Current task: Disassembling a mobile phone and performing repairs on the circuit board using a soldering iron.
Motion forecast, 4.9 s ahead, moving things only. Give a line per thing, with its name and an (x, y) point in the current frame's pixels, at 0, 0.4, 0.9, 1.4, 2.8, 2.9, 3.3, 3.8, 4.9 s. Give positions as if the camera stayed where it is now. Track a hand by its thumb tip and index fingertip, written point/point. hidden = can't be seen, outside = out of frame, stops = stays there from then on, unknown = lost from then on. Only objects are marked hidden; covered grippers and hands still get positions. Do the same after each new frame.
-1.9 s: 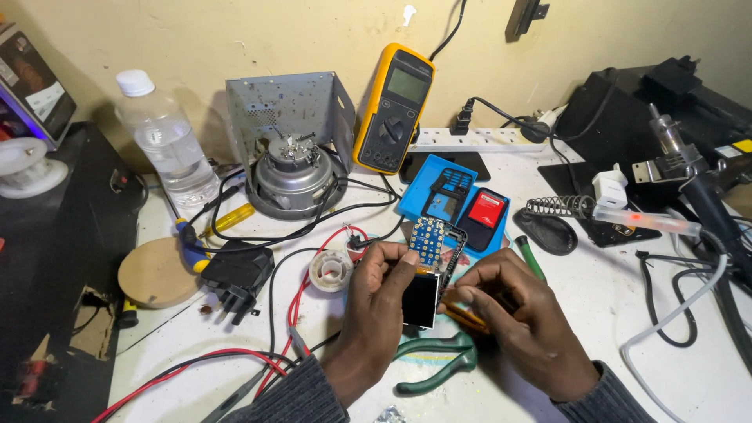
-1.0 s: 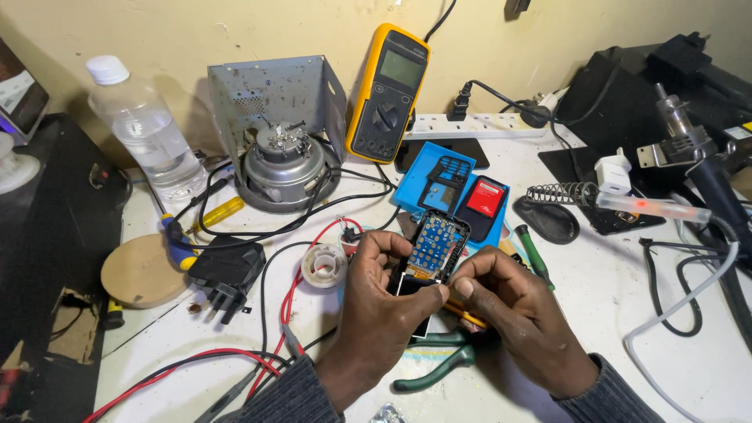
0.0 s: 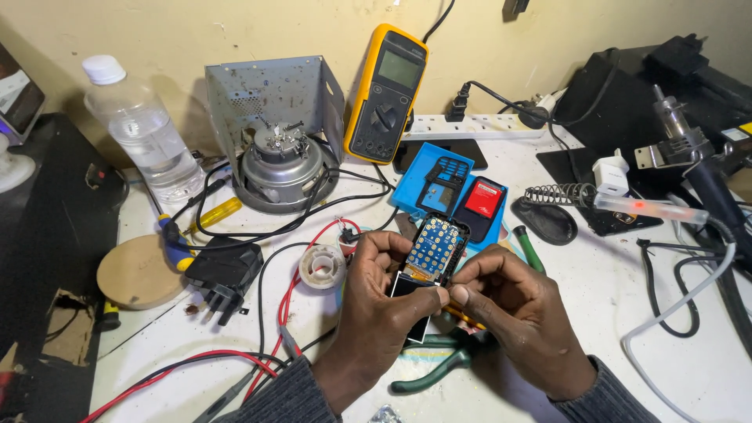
opened mobile phone with blue circuit board and screen: (424, 277) (423, 276) (430, 279) (418, 294) (410, 294) (409, 295) (399, 288) (401, 286) (407, 285)
green-handled screwdriver: (532, 256) (532, 256) (532, 256) (532, 256) (532, 256) (532, 256) (532, 256) (533, 262) (528, 286)
left hand: (441, 293)/(408, 251) (442, 291)/(410, 234) (454, 296)/(426, 238) (449, 296)/(421, 262) (439, 295)/(423, 258) (437, 294)/(422, 257) (428, 278)/(410, 249) (430, 272)/(405, 252) (437, 286)/(412, 252)
right hand: (458, 292)/(459, 286) (457, 293)/(458, 290) (459, 291)/(466, 295) (449, 301)/(457, 301) (450, 303)/(454, 304) (448, 305)/(454, 307) (448, 299)/(451, 301) (541, 270)/(546, 264) (481, 284)/(507, 281)

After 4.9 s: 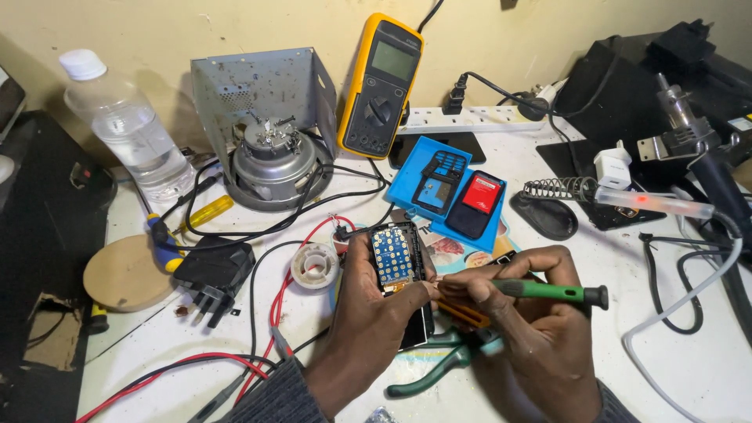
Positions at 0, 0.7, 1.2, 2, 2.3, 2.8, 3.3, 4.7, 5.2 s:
green-handled screwdriver: (526, 289) (516, 291) (501, 311) (486, 341) (480, 352) (508, 326) (529, 316) (496, 325) (505, 323)
left hand: (432, 286)/(406, 252) (426, 283)/(402, 250) (427, 282)/(399, 245) (426, 284)/(405, 254) (429, 289)/(408, 259) (434, 286)/(411, 256) (439, 298)/(416, 260) (432, 287)/(422, 264) (435, 289)/(411, 260)
right hand: (478, 285)/(505, 281) (469, 284)/(497, 279) (453, 305)/(482, 297) (444, 319)/(473, 313) (456, 347)/(462, 324) (455, 305)/(491, 306) (485, 289)/(488, 274) (451, 308)/(452, 316) (447, 317)/(453, 303)

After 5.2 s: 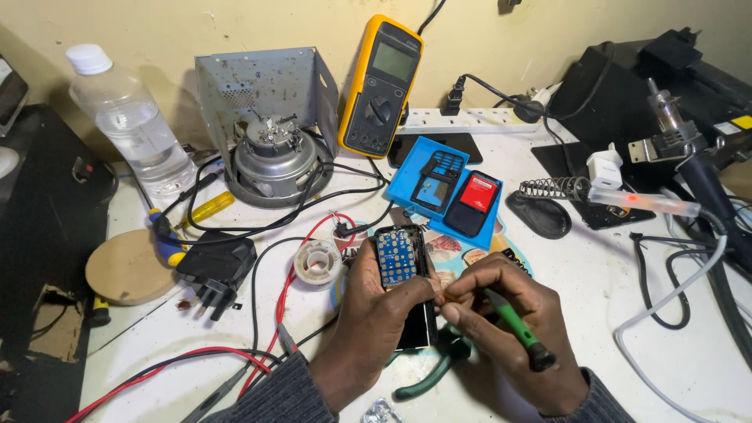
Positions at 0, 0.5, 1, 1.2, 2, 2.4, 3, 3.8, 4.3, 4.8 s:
opened mobile phone with blue circuit board and screen: (404, 289) (411, 291) (424, 296) stops
green-handled screwdriver: (505, 313) (523, 314) (510, 335) (509, 330) (507, 322) (509, 325) (518, 313) (506, 324) (520, 317) (512, 314)
left hand: (436, 282)/(412, 254) (433, 306)/(419, 256) (437, 321)/(434, 255) (442, 321)/(439, 252) (437, 294)/(420, 264) (434, 295)/(427, 260) (438, 300)/(426, 265) (445, 304)/(435, 261) (439, 296)/(427, 261) (444, 298)/(430, 260)
right hand: (448, 309)/(453, 296) (470, 302)/(461, 291) (452, 302)/(439, 274) (455, 301)/(449, 289) (453, 302)/(451, 294) (455, 301)/(453, 298) (474, 283)/(472, 290) (458, 300)/(459, 309) (464, 303)/(463, 289) (463, 296)/(460, 307)

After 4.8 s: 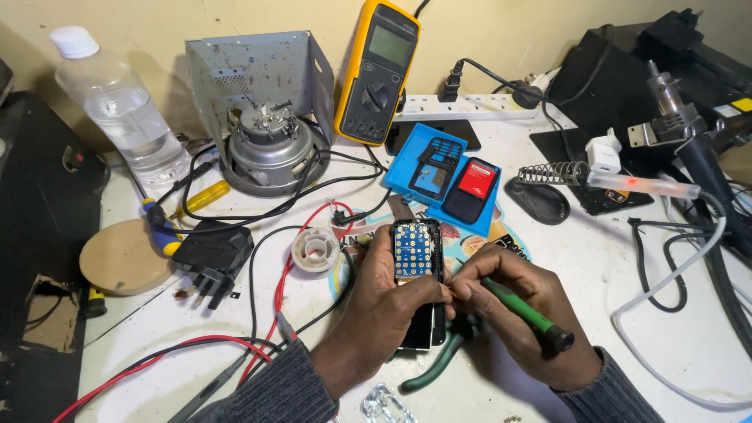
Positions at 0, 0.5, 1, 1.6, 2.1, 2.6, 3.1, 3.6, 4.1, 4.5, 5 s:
opened mobile phone with blue circuit board and screen: (417, 283) (415, 282) (416, 284) (400, 274) (403, 274) (401, 273) (401, 274) (402, 273) (402, 275) (405, 279) (412, 281)
green-handled screwdriver: (511, 301) (511, 300) (510, 298) (537, 313) (517, 320) (519, 320) (518, 319) (504, 322) (497, 334) (539, 297) (524, 294)
left hand: (443, 286)/(428, 248) (443, 283)/(424, 246) (446, 288)/(431, 241) (429, 271)/(418, 246) (434, 273)/(416, 243) (431, 270)/(413, 241) (430, 270)/(413, 242) (432, 269)/(413, 243) (427, 271)/(413, 235) (435, 274)/(423, 242) (443, 281)/(428, 250)
right hand: (462, 284)/(459, 295) (463, 285)/(457, 284) (463, 282)/(458, 287) (485, 292)/(481, 281) (464, 301)/(460, 287) (462, 298)/(460, 286) (463, 299)/(459, 286) (459, 299)/(451, 290) (462, 307)/(452, 291) (489, 269)/(486, 255) (457, 290)/(469, 262)

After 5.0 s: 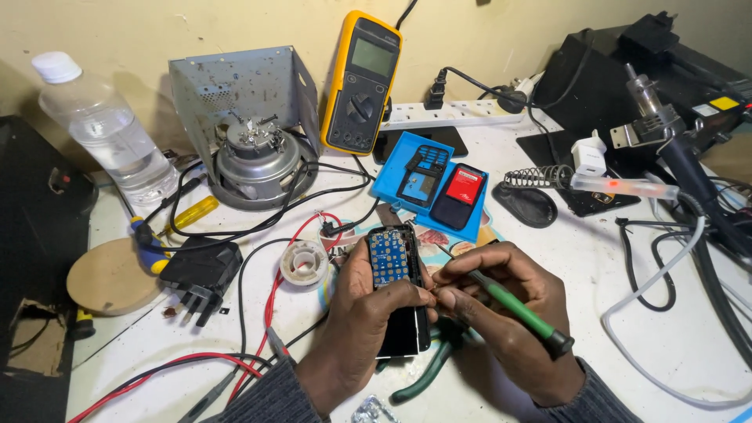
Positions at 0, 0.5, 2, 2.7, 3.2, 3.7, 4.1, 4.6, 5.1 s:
opened mobile phone with blue circuit board and screen: (397, 290) (396, 291) (399, 293) (400, 292) (401, 293) (403, 293) (407, 292) (404, 293) (391, 262)
green-handled screwdriver: (508, 300) (503, 305) (506, 301) (510, 304) (508, 300) (516, 301) (514, 296) (512, 295) (500, 265)
left hand: (426, 289)/(413, 258) (425, 290)/(414, 263) (431, 288)/(416, 260) (430, 289)/(416, 253) (427, 292)/(410, 252) (427, 293)/(411, 254) (428, 293)/(413, 249) (428, 291)/(412, 254) (417, 253)/(398, 224)
right hand: (442, 297)/(453, 269) (440, 304)/(452, 278) (441, 295)/(459, 276) (445, 298)/(465, 284) (440, 292)/(461, 279) (451, 297)/(465, 284) (451, 291)/(467, 275) (450, 288)/(467, 278) (439, 259)/(455, 249)

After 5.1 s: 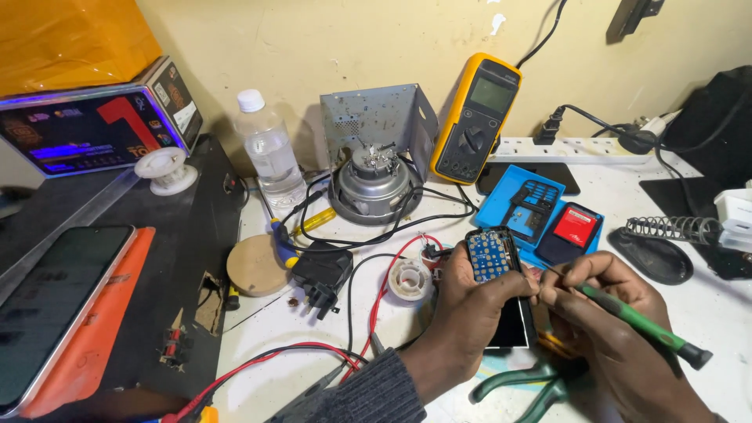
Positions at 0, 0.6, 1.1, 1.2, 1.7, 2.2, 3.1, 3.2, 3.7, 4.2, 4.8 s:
opened mobile phone with blue circuit board and screen: (499, 289) (496, 274) (496, 276) (493, 278) (506, 283) (504, 283) (509, 291) (510, 291) (509, 292) (510, 300) (513, 304)
green-handled screwdriver: (623, 311) (617, 289) (615, 294) (620, 294) (641, 287) (636, 301) (614, 315) (636, 302) (538, 341) (538, 341) hidden
left hand: (532, 284)/(511, 252) (525, 264)/(509, 240) (519, 265)/(496, 241) (522, 270)/(498, 245) (543, 279)/(517, 238) (543, 281)/(518, 241) (545, 295)/(524, 248) (548, 296)/(523, 248) (536, 293)/(516, 256) (525, 286)/(519, 255) (533, 295)/(522, 252)
right hand: (550, 294)/(570, 286) (544, 281)/(565, 268) (545, 288)/(562, 276) (551, 281)/(569, 278) (563, 272)/(581, 265) (550, 284)/(573, 276) (562, 288)/(564, 278) (578, 274)/(584, 269) (568, 323)/(528, 288) (559, 302)/(548, 278) (556, 301)/(557, 312)

